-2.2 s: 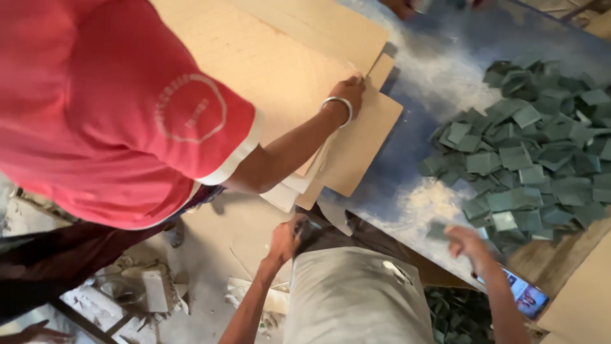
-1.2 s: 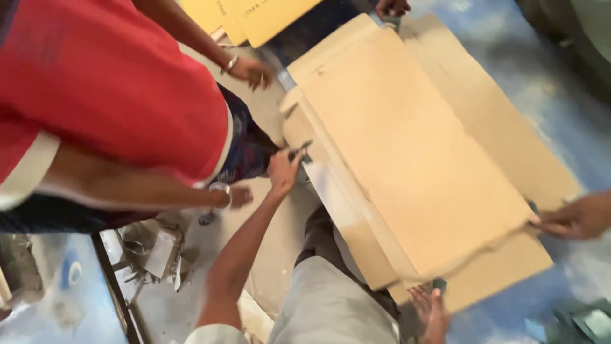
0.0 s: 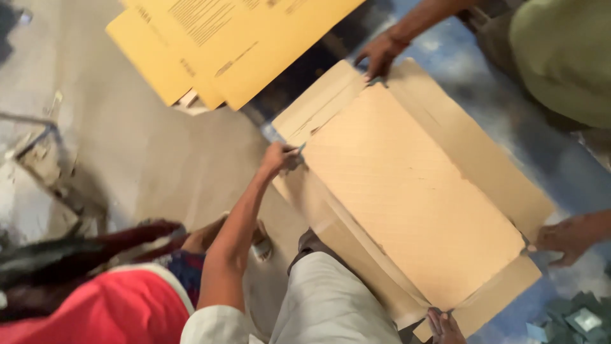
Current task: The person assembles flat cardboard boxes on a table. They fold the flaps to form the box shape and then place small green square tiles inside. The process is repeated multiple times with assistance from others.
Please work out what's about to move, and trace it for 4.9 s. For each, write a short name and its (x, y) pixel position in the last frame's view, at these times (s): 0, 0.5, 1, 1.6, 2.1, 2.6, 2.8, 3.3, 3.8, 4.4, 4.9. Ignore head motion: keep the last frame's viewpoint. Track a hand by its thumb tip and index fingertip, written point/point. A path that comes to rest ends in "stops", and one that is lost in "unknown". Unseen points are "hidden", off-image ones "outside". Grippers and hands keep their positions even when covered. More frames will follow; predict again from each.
yellow cardboard box blank: (411, 196) (407, 198) (406, 193) (397, 190) (398, 194) (397, 193) (398, 192) (401, 195) (393, 205) (391, 196) (372, 191)
left hand: (297, 152)/(297, 155) (291, 157)/(289, 152) (292, 168)/(304, 140) (293, 142)/(301, 138) (300, 142)/(302, 135) (301, 145)/(295, 135) (303, 149)/(293, 137) (308, 151)/(297, 139) (308, 152)/(300, 161) (296, 123)/(296, 132) (347, 236)/(367, 225)
right hand: (446, 313)/(442, 305) (437, 331)/(447, 325) (426, 290)/(454, 283) (431, 286)/(433, 285) (431, 287)/(434, 290) (431, 285)/(435, 290) (432, 286)/(435, 290) (436, 290)/(428, 291) (439, 292)/(430, 290) (440, 301)/(433, 286) (423, 310)/(433, 300)

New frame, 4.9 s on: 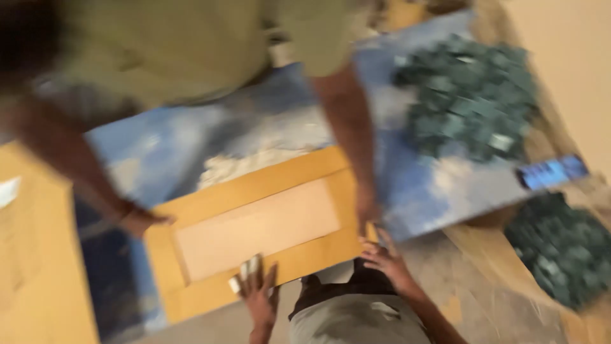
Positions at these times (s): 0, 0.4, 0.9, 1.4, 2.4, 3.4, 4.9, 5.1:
yellow cardboard box blank: (258, 232) (249, 181) (249, 77) (249, 77) hidden hidden hidden hidden
yellow cardboard box blank: (568, 67) (568, 67) outside outside (273, 219) (271, 234) (290, 175) (287, 188)
left hand: (279, 280)/(275, 260) (307, 250)/(294, 231) (332, 258)/(328, 244) (390, 218)/(373, 201) (266, 306)/(268, 302) (312, 267)/(311, 278) (392, 242)/(365, 237) (396, 238)/(369, 233)
right hand: (378, 248)/(379, 229) (511, 240)/(516, 231) outside outside (357, 298)/(338, 289) (345, 288)/(326, 267) (533, 128)/(544, 102) (545, 124)/(562, 97)

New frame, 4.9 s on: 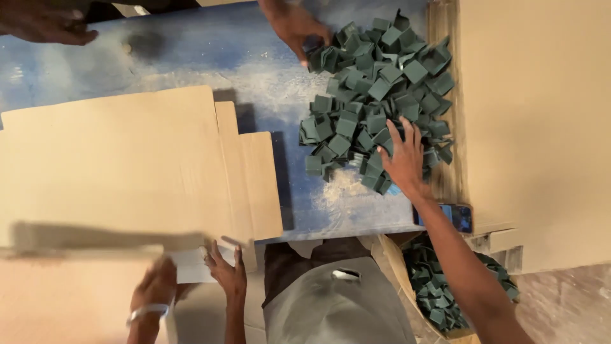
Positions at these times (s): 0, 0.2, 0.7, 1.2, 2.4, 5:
yellow cardboard box blank: (138, 167) (135, 182) (135, 182) (135, 182) (135, 182) (77, 251)
green corner protector: hidden hidden hidden (283, 267) (66, 339) (1, 334)
green corner protector: hidden hidden (402, 154) (306, 195) (205, 288) (166, 292)
left hand: (240, 248)/(214, 241) (242, 246)/(217, 239) (280, 269)/(275, 254) (286, 264)/(284, 251) (60, 335)/(73, 338) outside
right hand: (381, 147)/(393, 121) (395, 142)/(413, 116) (415, 144)/(416, 131) (325, 190)/(331, 182) (269, 229)/(279, 231) unknown

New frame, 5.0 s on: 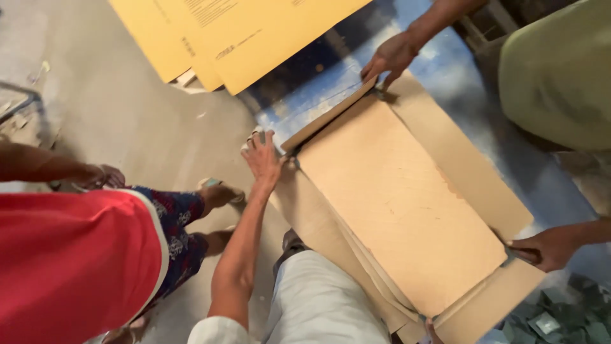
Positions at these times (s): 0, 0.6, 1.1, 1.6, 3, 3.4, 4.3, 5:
yellow cardboard box blank: (401, 205) (396, 205) (398, 212) (378, 217) (382, 209) (400, 212) outside hidden
yellow cardboard box blank: outside outside outside outside outside outside outside (390, 247)
left hand: (290, 156)/(278, 139) (312, 165)/(313, 145) (302, 161)/(289, 165) (293, 167)/(272, 162) (349, 274)/(367, 255) (374, 291)/(383, 263) outside (294, 243)/(276, 222)

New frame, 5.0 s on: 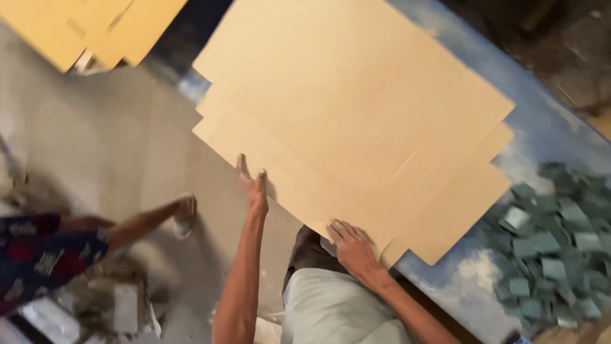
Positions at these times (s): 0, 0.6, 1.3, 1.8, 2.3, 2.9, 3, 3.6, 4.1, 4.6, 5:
yellow cardboard box blank: (348, 124) (332, 108) (364, 107) (389, 95) stops
smartphone: outside outside outside outside outside outside (549, 338) outside (488, 260) (497, 251) (497, 251)
green corner protector: hidden hidden hidden (586, 238) (603, 264) (607, 276) (607, 276) (607, 276) hidden hidden hidden
left hand: (265, 167)/(240, 153) (340, 176)/(296, 169) (338, 180)/(299, 165) (380, 226)/(359, 199) (374, 227)/(352, 200) (363, 231)/(339, 202) (362, 233)/(339, 204) (369, 244)/(350, 215) (372, 250)/(358, 221) (421, 288)/(416, 268) (544, 286)/(529, 287)
right hand: (337, 240)/(331, 224) (367, 209)/(379, 185) (480, 285)/(479, 282) (500, 231)/(492, 235) (509, 249)/(501, 247) outside outside outside (504, 277)/(493, 268) (552, 277)/(557, 282) (579, 318)/(584, 314)

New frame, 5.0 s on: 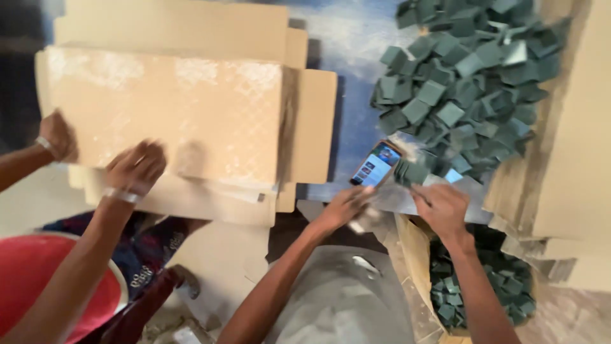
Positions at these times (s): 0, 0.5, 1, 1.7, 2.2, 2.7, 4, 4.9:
yellow cardboard box blank: (186, 115) (186, 115) (186, 115) (186, 115) (186, 115) (201, 122) (179, 122) (170, 138)
green corner protector: (411, 173) (384, 145) (261, 251) (61, 193) (78, 191) (96, 188) hidden hidden
green corner protector: hidden (444, 168) (320, 252) (298, 170) (294, 182) (309, 173) hidden hidden
left hand: (367, 190)/(373, 193) (395, 142)/(393, 142) (261, 250)/(266, 239) (52, 192)/(63, 194) (74, 191)/(82, 189) (91, 188)/(93, 185) (78, 182)/(86, 189) (159, 210)/(151, 195)
right hand: (417, 193)/(415, 188) (438, 168)/(443, 168) (328, 248)/(327, 242) (299, 168)/(304, 168) (294, 182)/(294, 180) (310, 177)/(315, 177) (279, 168)/(286, 171) (288, 172)/(285, 169)

